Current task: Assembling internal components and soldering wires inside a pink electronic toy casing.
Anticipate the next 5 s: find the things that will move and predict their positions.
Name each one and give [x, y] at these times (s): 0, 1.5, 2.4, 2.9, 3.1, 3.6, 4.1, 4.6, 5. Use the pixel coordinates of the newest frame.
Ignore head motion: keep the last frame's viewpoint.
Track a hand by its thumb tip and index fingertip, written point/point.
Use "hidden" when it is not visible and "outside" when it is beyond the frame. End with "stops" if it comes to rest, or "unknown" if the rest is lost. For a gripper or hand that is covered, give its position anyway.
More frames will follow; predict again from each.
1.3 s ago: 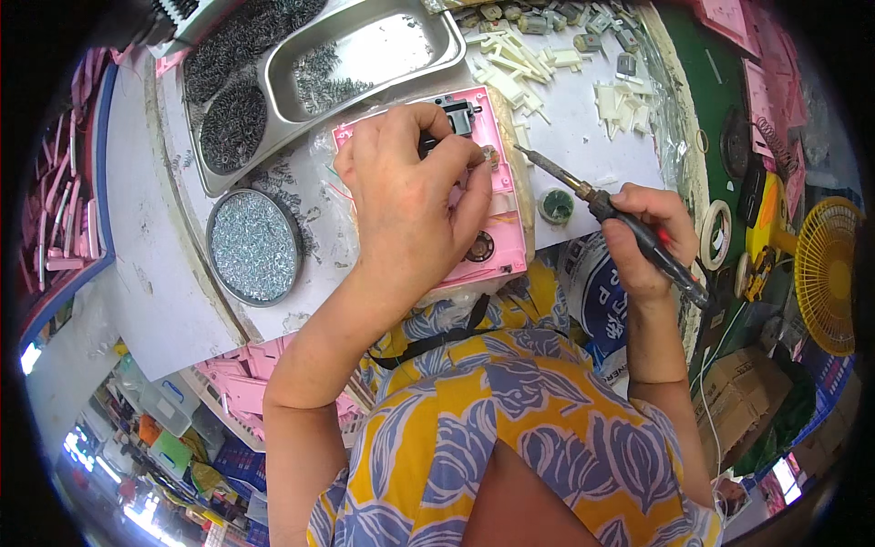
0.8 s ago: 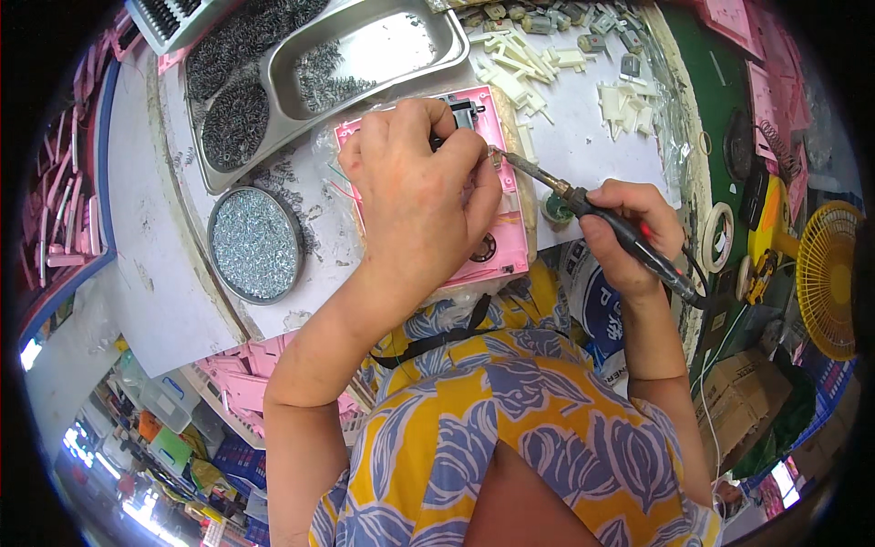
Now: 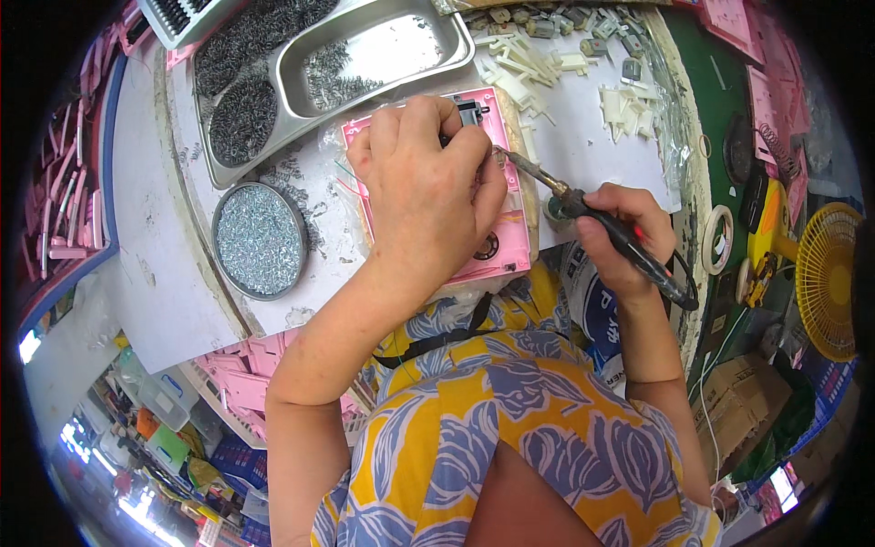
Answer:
black soldering iron: [602, 222] [519, 123] [539, 161] [567, 203] [567, 202] [583, 207] [570, 200] [561, 193] [561, 191]
right hand: [571, 221]/[589, 195] [475, 168]/[468, 80] [506, 185]/[514, 137] [558, 208]/[548, 176] [549, 205]/[541, 174] [567, 210]/[560, 181] [555, 201]/[542, 171] [535, 196]/[528, 169] [536, 193]/[529, 163]

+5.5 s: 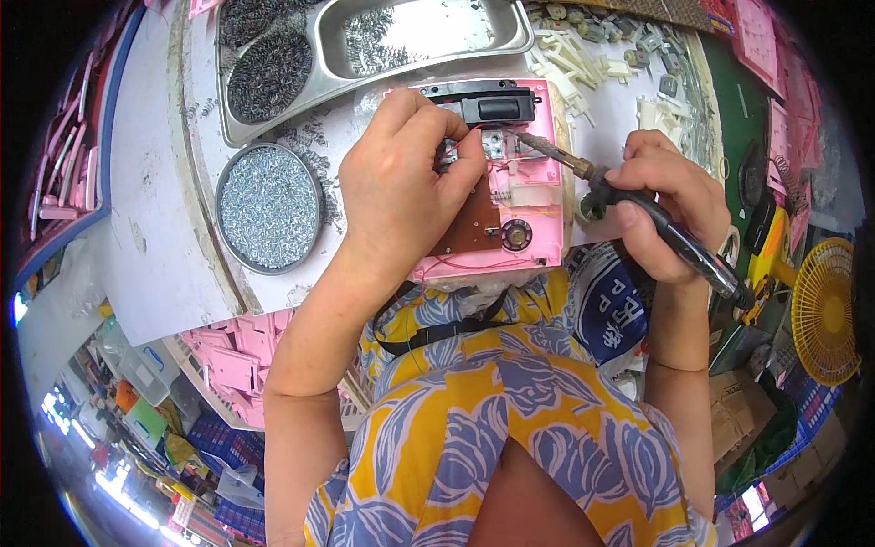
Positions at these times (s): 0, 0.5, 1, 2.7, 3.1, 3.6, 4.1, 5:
black soldering iron: [634, 208] [694, 217] [729, 246] [630, 274] [650, 274] [653, 273] [650, 279] [648, 281]
left hand: [473, 139]/[459, 139] [471, 161]/[456, 136] [514, 220]/[518, 207] [498, 227]/[492, 215] [498, 228]/[495, 211] [503, 227]/[507, 215] [509, 226]/[516, 215] [511, 239]/[520, 217]
right hand: [618, 208]/[614, 174] [691, 229]/[696, 189] [720, 252]/[730, 218] [602, 279]/[602, 256] [629, 275]/[629, 249] [631, 279]/[634, 253] [622, 286]/[624, 262] [616, 287]/[617, 264]

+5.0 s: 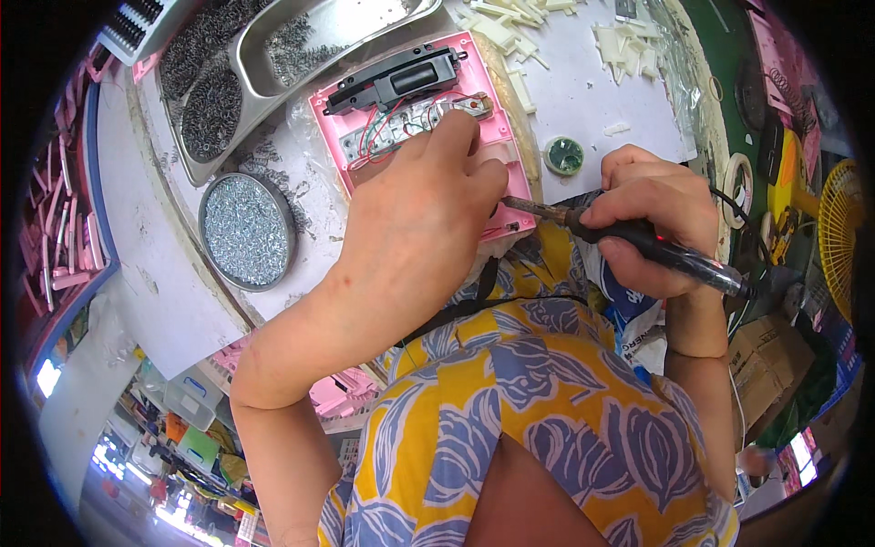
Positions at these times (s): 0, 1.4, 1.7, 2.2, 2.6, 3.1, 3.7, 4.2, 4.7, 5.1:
black soldering iron: [622, 232] [809, 128] stops
pink slotted back cover: hidden hidden hidden hidden hidden hidden hidden hidden [429, 110] [429, 148]
left hand: [474, 209]/[477, 185] [364, 197]/[337, 180] [386, 192]/[373, 168] [419, 145]/[417, 127] [427, 142]/[414, 129] [437, 171]/[447, 116] [382, 191]/[409, 146] [428, 246]/[442, 128] [401, 211]/[321, 103] [391, 210]/[334, 129]
right hand: [603, 243]/[595, 217] [651, 214]/[647, 181] [487, 221]/[487, 180] [507, 119]/[528, 100] [488, 106]/[516, 106] [494, 155]/[495, 138] unknown

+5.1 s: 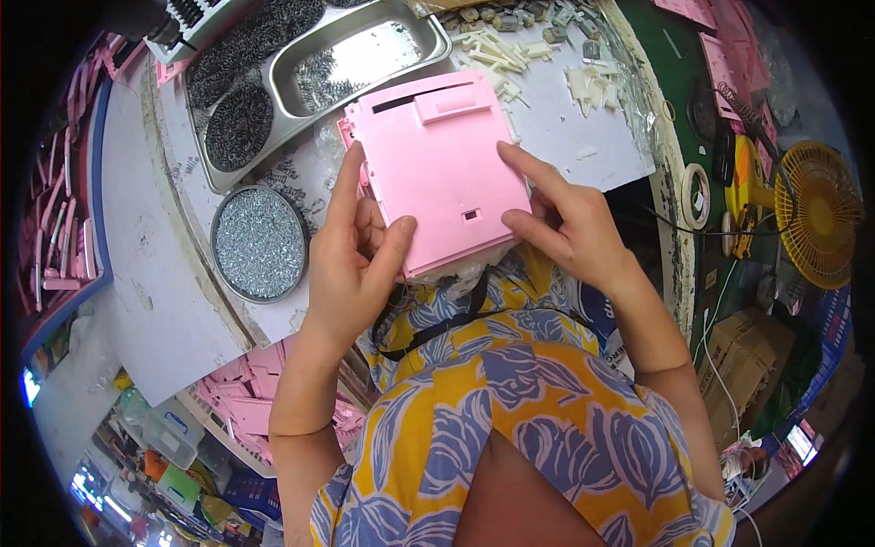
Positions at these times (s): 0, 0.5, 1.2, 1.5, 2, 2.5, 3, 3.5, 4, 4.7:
grey electric screwdriver: [137, 16] hidden hidden hidden [706, 170] [711, 244] [675, 317] [696, 272] [668, 263] [685, 132]
left hand: [405, 224]/[356, 153] [381, 233]/[355, 179] [274, 233]/[262, 229] [254, 224]/[249, 236] [439, 243]/[430, 230] [467, 235]/[452, 235] [480, 236]/[473, 231] [495, 245]/[494, 234] [470, 239]/[460, 228] [247, 222]/[240, 237]
right hand: [508, 224]/[505, 148] [490, 234]/[478, 155] unknown

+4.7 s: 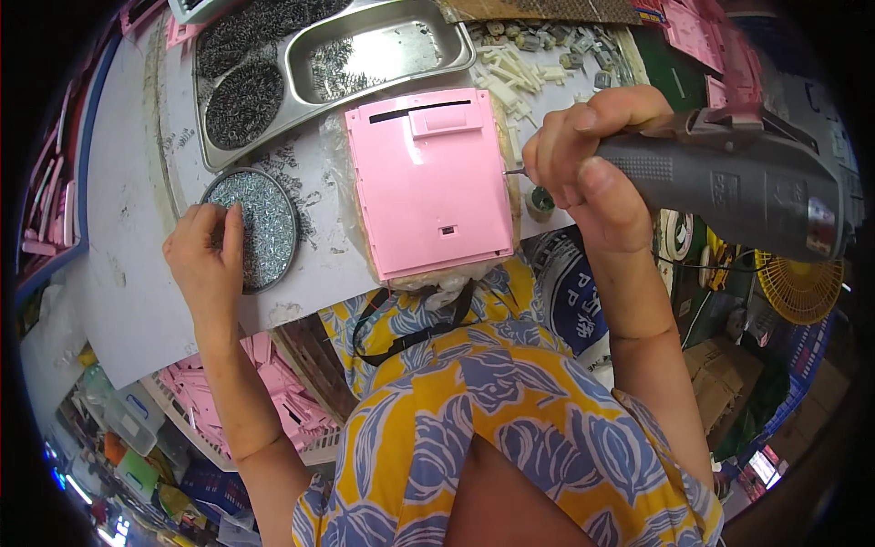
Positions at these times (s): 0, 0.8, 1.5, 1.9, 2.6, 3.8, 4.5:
grey electric screwdriver: [690, 175] [747, 280] [673, 52] [691, 49] outside [396, 197] [439, 114]
left hand: [236, 207]/[225, 222] [467, 246]/[475, 223] [423, 203]/[393, 227] [431, 181]/[432, 169] [272, 232]/[262, 218] [378, 251]/[365, 236] [269, 215]/[260, 219]
right hand: [578, 168]/[580, 115] [706, 364]/[718, 255] [565, 44]/[558, 11] [576, 46]/outside [324, 45]/[317, 20] [250, 292]/[299, 163] [304, 200]/[328, 164]

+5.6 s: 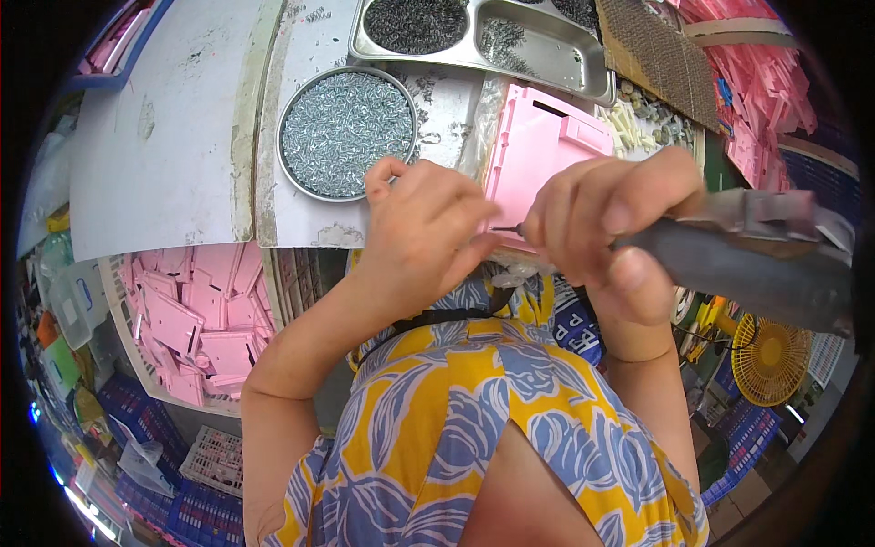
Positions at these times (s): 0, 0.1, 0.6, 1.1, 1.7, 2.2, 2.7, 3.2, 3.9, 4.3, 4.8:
pink toy casing with circuit board: [536, 164] [536, 164] [559, 162] [335, 193] hidden hidden hidden hidden hidden hidden hidden
pink slotted back cover: [539, 159] [539, 159] [564, 157] [332, 191] hidden hidden hidden hidden hidden hidden hidden
grey electric screwdriver: [711, 260] [686, 268] [697, 270] [779, 296] [823, 234] [829, 215] hidden hidden hidden hidden hidden
pink toy casing with circuit board: hidden hidden hidden hidden hidden hidden hidden [560, 188] [544, 175] stops
left hand: [479, 230]/[489, 209] [447, 212]/[465, 174] [544, 150]/[562, 118] [253, 181]/[229, 147] [116, 229]/[125, 244] unknown
right hand: [609, 263]/[621, 203] [560, 267]/[578, 224] [550, 306]/[567, 255] [810, 315]/[820, 280] [782, 237]/[768, 186] [779, 231]/[769, 182] [650, 171]/[621, 119] [598, 195]/[616, 177] [624, 235]/[625, 224] [561, 292]/[571, 247] [510, 266]/[516, 241]

